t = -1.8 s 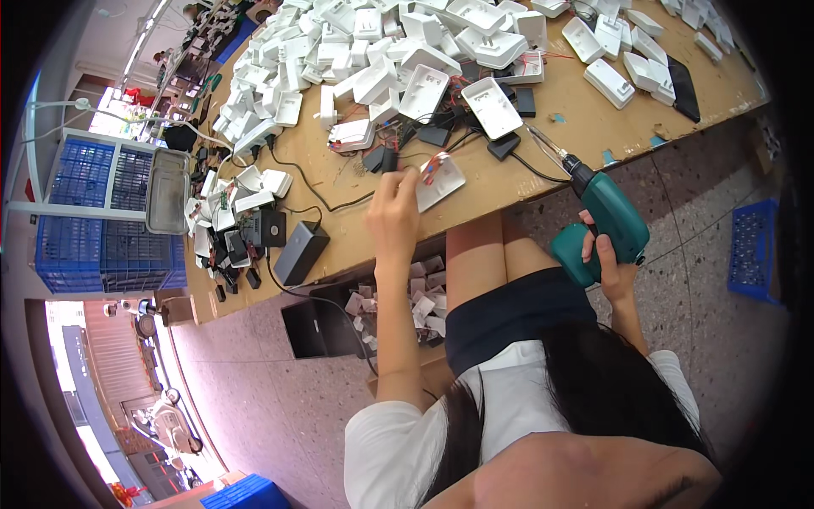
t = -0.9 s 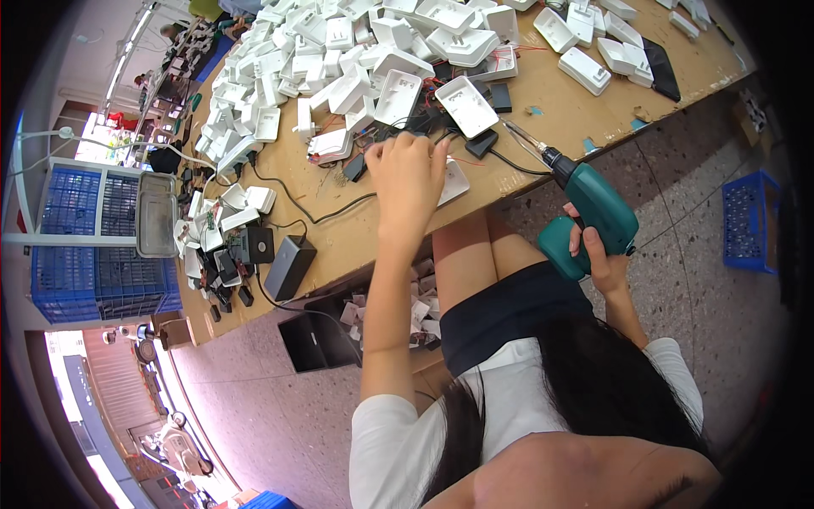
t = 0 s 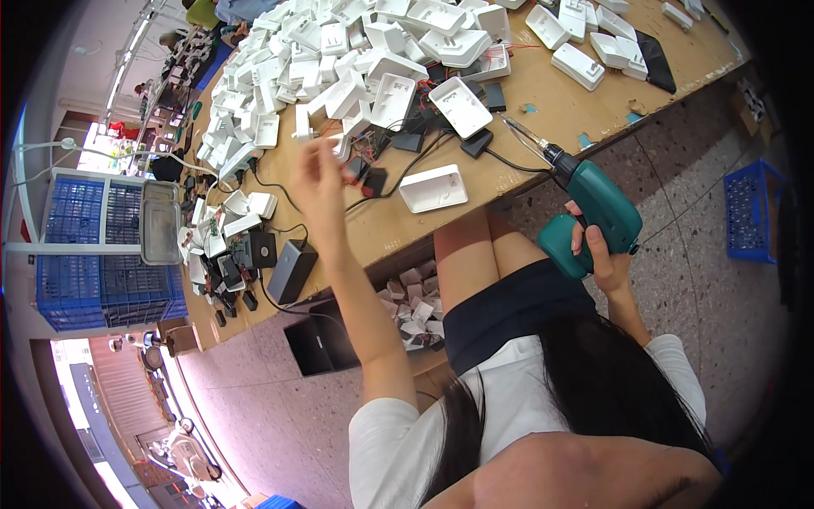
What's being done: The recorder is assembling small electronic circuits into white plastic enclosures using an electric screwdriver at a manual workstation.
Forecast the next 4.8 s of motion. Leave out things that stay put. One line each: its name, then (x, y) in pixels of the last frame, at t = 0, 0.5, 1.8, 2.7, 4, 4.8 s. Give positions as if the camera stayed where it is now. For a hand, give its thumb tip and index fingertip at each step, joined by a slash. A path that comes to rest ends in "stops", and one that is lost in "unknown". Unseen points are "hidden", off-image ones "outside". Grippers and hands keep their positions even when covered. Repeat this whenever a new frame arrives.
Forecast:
green soldering gun: (599, 205) (551, 231) (458, 222) (458, 211) (453, 212) (453, 216)
white plastic enclosure: (434, 190) (434, 190) (434, 190) (434, 190) (423, 178) (416, 180)
black module with wired circuit: (374, 182) (359, 249) (370, 246) (362, 244) (369, 241) (369, 241)
left hand: (325, 143)/(338, 144) (408, 200)/(405, 196) (411, 231)/(406, 231) (380, 206)/(376, 206) (392, 183)/(384, 181) (390, 187)/(383, 186)
right hand: (587, 225)/(573, 206) (534, 254)/(534, 235) (426, 232)/(440, 210) (441, 230)/(436, 216) (444, 232)/(448, 219) (443, 237)/(445, 227)

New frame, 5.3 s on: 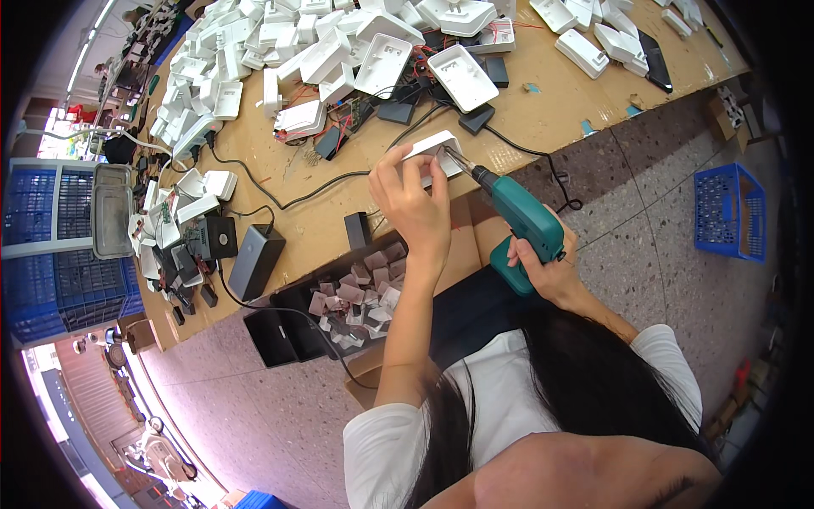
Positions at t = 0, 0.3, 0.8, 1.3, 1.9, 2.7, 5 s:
green soldering gun: (524, 216) (526, 220) (548, 231) (586, 244) (585, 246) (577, 227) (529, 218)
left hand: (433, 166)/(426, 163) (431, 166)/(424, 165) (434, 170)/(427, 168) (473, 240)/(476, 231) (458, 234)/(469, 227) (452, 172)/(452, 170) (438, 164)/(436, 161)
right hand: (511, 240)/(515, 223) (513, 245)/(515, 227) (530, 255)/(529, 235) (580, 268)/(559, 236) (570, 271)/(561, 240) (560, 250)/(552, 221) (516, 245)/(525, 236)

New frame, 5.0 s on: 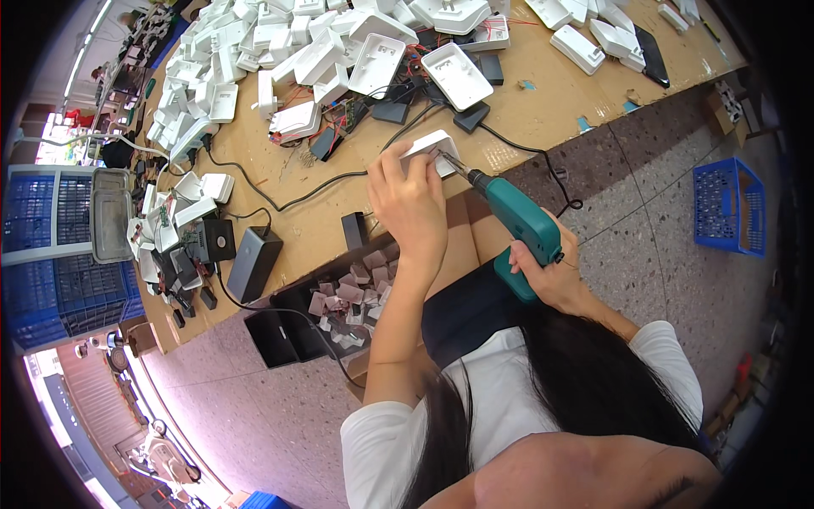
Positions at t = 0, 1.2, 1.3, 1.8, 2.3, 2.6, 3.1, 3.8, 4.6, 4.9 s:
green soldering gun: (521, 219) (599, 265) (608, 287) (647, 342) (685, 282) (702, 257) (684, 230) (678, 231) stops
white plastic enclosure: (429, 154) (429, 180) (420, 200) (97, 269) hidden hidden hidden hidden hidden hidden
white plastic enclosure: (266, 89) (266, 89) (266, 89) (266, 89) (263, 86) (245, 99) (443, 152) (436, 146) stops
left hand: (428, 165)/(426, 162) (443, 201)/(418, 179) (431, 231)/(386, 191) (108, 292)/(82, 287) (178, 116)/(192, 75) (198, 85)/(207, 72) (478, 139)/(467, 138) (289, 109)/(284, 87) (267, 119)/(274, 123) (198, 127)/(214, 121)
right hand: (508, 246)/(518, 237) (585, 296)/(565, 262) (593, 321)/(573, 282) (628, 381)/(613, 330) (673, 320)/(650, 272) (689, 295)/(666, 255) (675, 259)/(653, 218) (673, 264)/(648, 230) unknown

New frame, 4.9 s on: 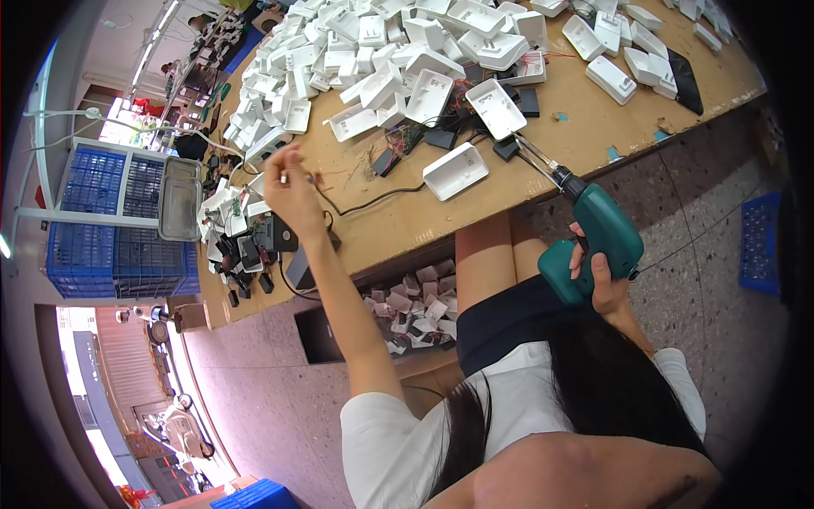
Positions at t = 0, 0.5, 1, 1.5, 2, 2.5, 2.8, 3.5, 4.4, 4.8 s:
green soldering gun: (604, 229) (576, 208) (523, 189) (495, 173) (491, 173) (486, 175) (480, 178) (482, 184) (534, 203) (545, 216)
white plastic enclosure: (455, 172) (455, 172) (447, 152) (443, 146) (443, 145) (443, 146) (442, 147) (438, 150) (444, 164) (444, 164)
left hand: (289, 149)/(297, 146) (445, 177)/(446, 172) (444, 149)/(437, 149) (434, 141)/(431, 145) stops
right hand: (594, 255)/(575, 227) (567, 229)/(552, 208) (513, 208)/(515, 196) (489, 187)/(490, 175) (482, 190)/(486, 176) (481, 189)/(482, 179) (476, 193)/(481, 183) (472, 203)/(478, 188) (519, 222)/(518, 206) (530, 234)/(529, 220)

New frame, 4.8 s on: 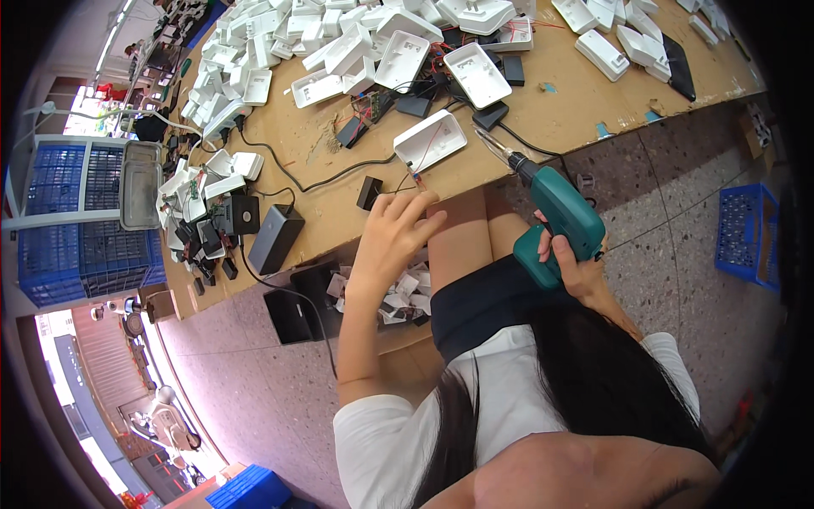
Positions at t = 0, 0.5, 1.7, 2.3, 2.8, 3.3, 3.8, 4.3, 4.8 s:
green soldering gun: (565, 211) (565, 198) (497, 154) (502, 152) (501, 157) (530, 181) (615, 228) (650, 278) (651, 308)
white plastic enclosure: (430, 141) (430, 141) (422, 111) (423, 112) (426, 112) (433, 122) (458, 138) (464, 164) (253, 188)
black module with wired circuit: (369, 193) (369, 193) (369, 193) (369, 193) (369, 193) (369, 193) (369, 193) (369, 193) (279, 278)
left hand: (422, 231)/(441, 214) (447, 158)/(443, 157) (420, 117)/(417, 114) (420, 116)/(417, 114) (423, 118)/(421, 114) (434, 131)/(431, 128) (459, 150)/(457, 150) (479, 181)/(467, 168) (262, 233)/(229, 194)
right hand: (547, 234)/(544, 214) (547, 222)/(545, 204) (487, 176)/(493, 162) (489, 174)/(491, 160) (491, 177)/(498, 169) (516, 204)/(520, 194) (600, 250)/(586, 230) (633, 304)/(619, 282) (631, 347)/(614, 305)

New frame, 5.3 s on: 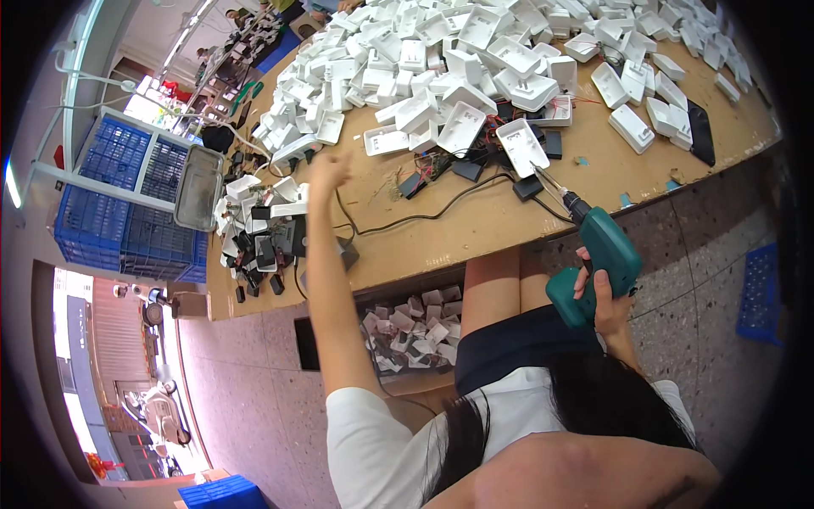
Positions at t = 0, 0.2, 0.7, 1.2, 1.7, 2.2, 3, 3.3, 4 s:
green soldering gun: (607, 249) (611, 251) (635, 250) (629, 243) (617, 246) (601, 236) (553, 211) (545, 206) (541, 209)
white plastic enclosure: (387, 140) (387, 140) (445, 175) (497, 199) (497, 199) (497, 199) (498, 174) stops
left hand: (351, 152)/(344, 170) (378, 143)/(386, 151) (447, 166)/(442, 156) (444, 175)/(443, 159) (414, 163)/(412, 156) (460, 200)/(457, 196) (495, 179)/(491, 177) (493, 175)/(489, 175) (488, 179)/(485, 177)
right hand: (598, 270)/(584, 253) (603, 271)/(590, 254) (623, 267)/(613, 249) (618, 263)/(607, 244) (605, 265)/(593, 246) (591, 254)/(580, 237) (548, 223)/(548, 211) (541, 216)/(542, 207) (532, 223)/(538, 215)

